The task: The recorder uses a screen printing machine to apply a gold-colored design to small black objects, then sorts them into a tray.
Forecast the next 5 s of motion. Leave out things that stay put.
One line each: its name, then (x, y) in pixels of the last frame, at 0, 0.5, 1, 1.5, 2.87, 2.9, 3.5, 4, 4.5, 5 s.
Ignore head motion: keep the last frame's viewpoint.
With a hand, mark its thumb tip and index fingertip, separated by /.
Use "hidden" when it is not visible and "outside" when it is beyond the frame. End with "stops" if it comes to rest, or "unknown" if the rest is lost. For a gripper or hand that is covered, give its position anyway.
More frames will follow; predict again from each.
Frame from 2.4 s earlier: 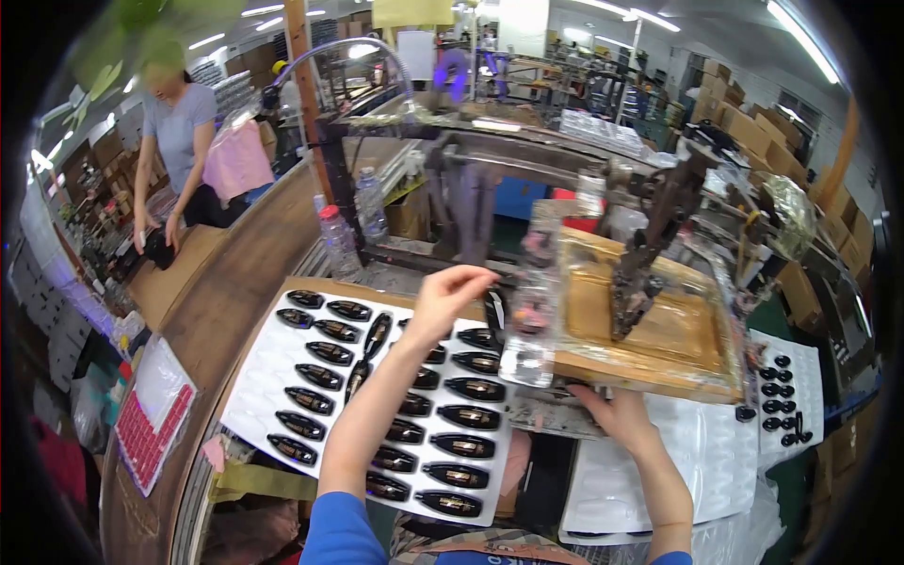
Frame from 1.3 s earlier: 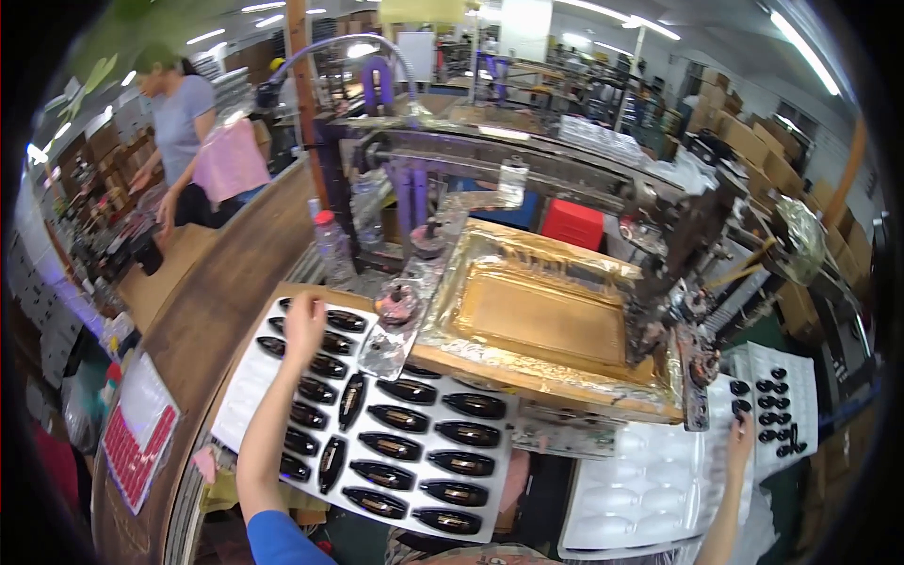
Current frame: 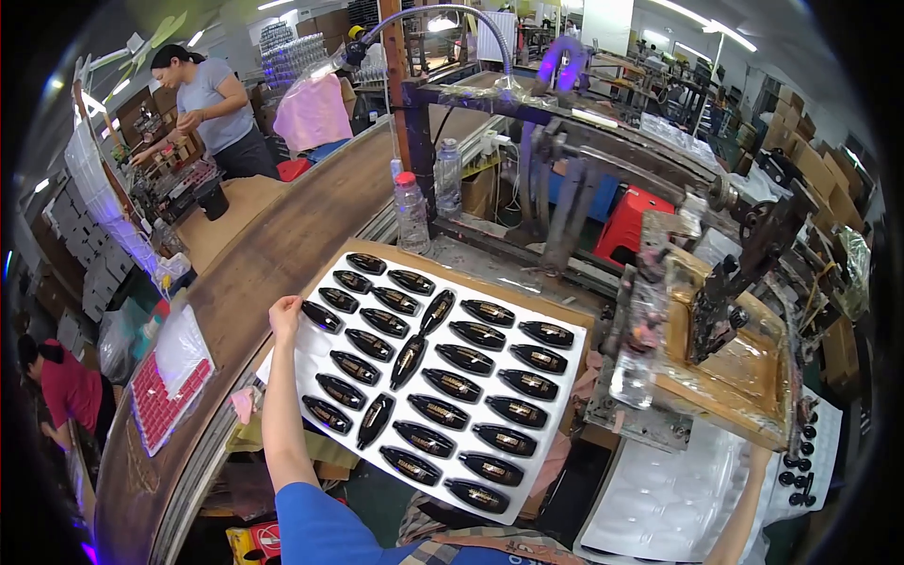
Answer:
left hand: (298, 298)/(299, 299) (481, 316)/(487, 293) (590, 288)/(595, 282) (295, 299)/(297, 299) (590, 295)/(593, 272) (586, 292)/(589, 270) (267, 328)/(267, 323) (277, 331)/(276, 329) (577, 342)/(580, 326) (619, 295)/(620, 280)
right hand: (757, 430)/(763, 423) (772, 441)/(778, 433) (656, 410)/(667, 395) (727, 415)/(736, 403) (692, 422)/(701, 409) (680, 415)/(689, 402) (702, 453)/(720, 423) (699, 507)/(716, 484) (656, 524)/(660, 510) (669, 532)/(668, 517)

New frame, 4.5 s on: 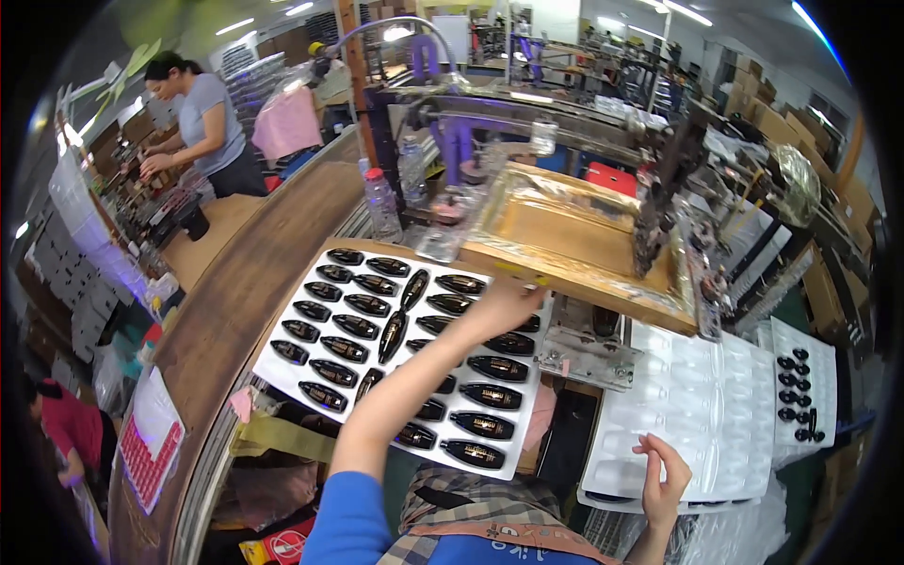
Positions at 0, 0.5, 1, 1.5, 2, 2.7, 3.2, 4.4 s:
white molded plastic tray: (400, 353) (400, 353) (400, 353) (400, 353) (400, 353) (400, 353) (400, 353) (352, 354)
black oval plastic piece: hidden hidden (370, 329) (268, 375) (279, 368) (290, 371) stops
left hand: (540, 291)/(541, 277) (571, 242)/(570, 231) (334, 312)/(337, 301) (239, 364)/(239, 354) (254, 353)/(255, 345) (230, 387)/(213, 384) (221, 396)/(227, 394) (223, 369)/(235, 361)
right hand: (653, 455)/(653, 438) (668, 461)/(664, 447) (620, 461)/(611, 449) (582, 474)/(570, 462) (560, 482)/(552, 470) (524, 491)/(520, 481) (524, 496)/(529, 480) (494, 450)/(489, 438)

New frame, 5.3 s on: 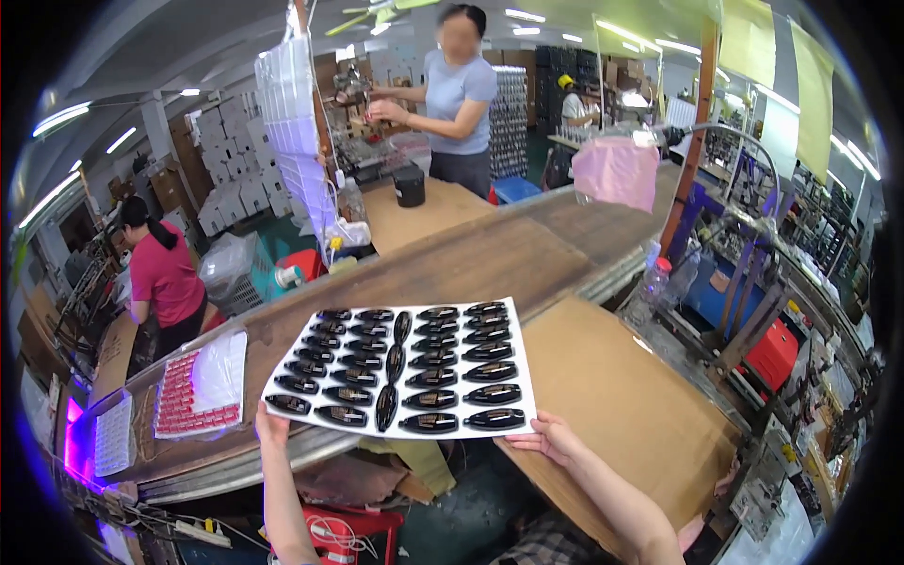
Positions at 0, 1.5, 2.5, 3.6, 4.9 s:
white molded plastic tray: (398, 367) (400, 311) (361, 331) stops
left hand: (262, 399)/(273, 387) (327, 394)/(338, 387) (218, 448)/(216, 454) (218, 442)/(220, 444) (322, 503)/(327, 511)
right hand: (535, 418)/(521, 413) (527, 392)/(516, 394) (578, 472)/(567, 471) (559, 486)/(552, 483) (588, 499)/(576, 497)

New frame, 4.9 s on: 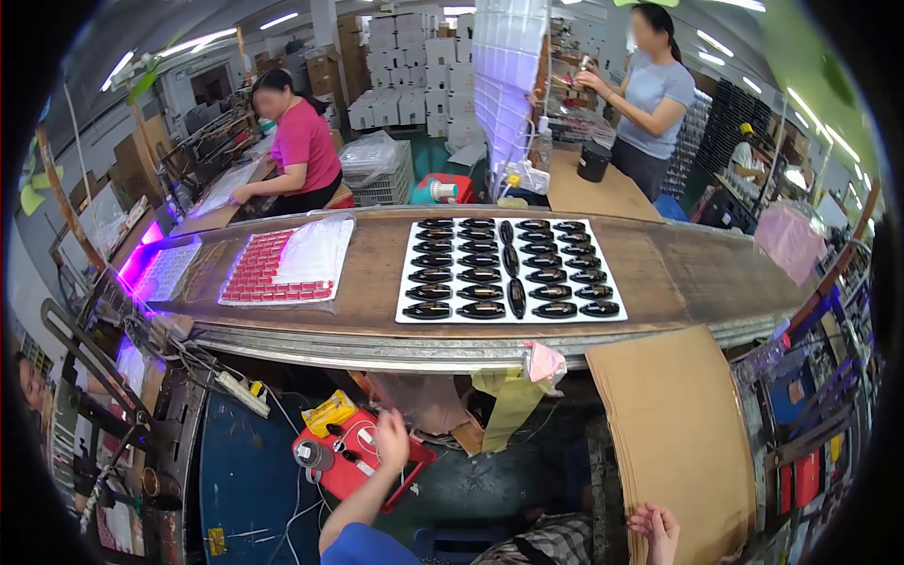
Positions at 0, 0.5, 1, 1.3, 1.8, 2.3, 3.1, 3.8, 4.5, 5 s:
white molded plastic tray: hidden hidden hidden hidden hidden hidden (645, 404) (688, 476) (707, 484) (724, 496)
left hand: (400, 414)/(398, 424) (609, 557)/(597, 557) outside outside unknown
right hand: (659, 510)/(648, 505) outside/(665, 563) outside unknown

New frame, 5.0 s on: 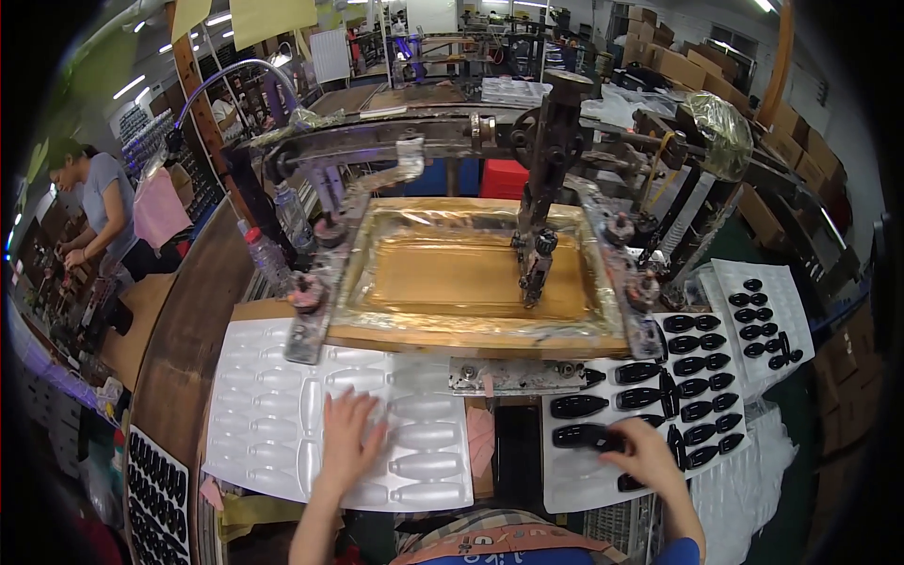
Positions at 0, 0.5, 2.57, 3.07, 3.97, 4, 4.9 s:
black oval plastic piece: (607, 441) (642, 370) hidden (416, 342) (413, 356) stops
black oval plastic piece: (590, 377) (590, 377) hidden hidden hidden hidden (633, 362)
left hand: (385, 425)/(379, 400) (449, 316)/(456, 304) (387, 281)/(386, 274) (398, 334)/(395, 339) (384, 281)/(387, 273) (382, 286)/(384, 279) (413, 327)/(409, 309)
right hand: (609, 460)/(618, 430) (624, 387)/(639, 338) (519, 365)/(525, 327) (575, 417)/(581, 395) (522, 368)/(528, 323) (521, 368)/(528, 323) (621, 383)/(632, 347)

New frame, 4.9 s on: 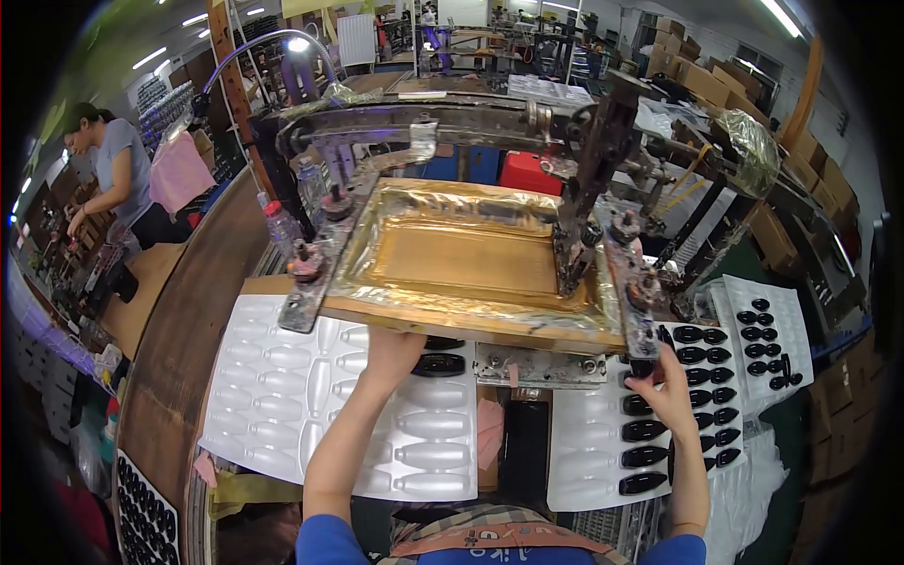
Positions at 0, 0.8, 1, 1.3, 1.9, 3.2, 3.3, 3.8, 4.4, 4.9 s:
black oval plastic piece: hidden (412, 370) (431, 386) (429, 397) stops
black oval plastic piece: (643, 364) hidden hidden hidden hidden (425, 426) stops
black oval plastic piece: hidden hidden hidden hidden hidden hidden hidden (375, 311) (363, 314) (352, 317)
black oval plastic piece: (641, 483) (641, 483) (641, 483) (641, 483) (641, 483) (641, 483) (641, 483) (641, 483) (657, 452) hidden
left hand: (427, 315)/(425, 296) (375, 352)/(377, 350) (396, 375)/(396, 378) (400, 382)/(389, 381) (433, 279)/(435, 268) (468, 301)/(467, 286) (461, 279)/(463, 266) (343, 293)/(345, 300) (350, 293)/(341, 276) (431, 257)/(437, 250)
right hand: (629, 385)/(642, 350) (604, 352)/(604, 332) (596, 359)/(597, 338) (595, 368)/(602, 339) (551, 356)/(560, 318) (604, 361)/(615, 324) (589, 356)/(598, 321) (614, 378)/(620, 359) (651, 469)/(664, 444) (556, 353)/(563, 320)

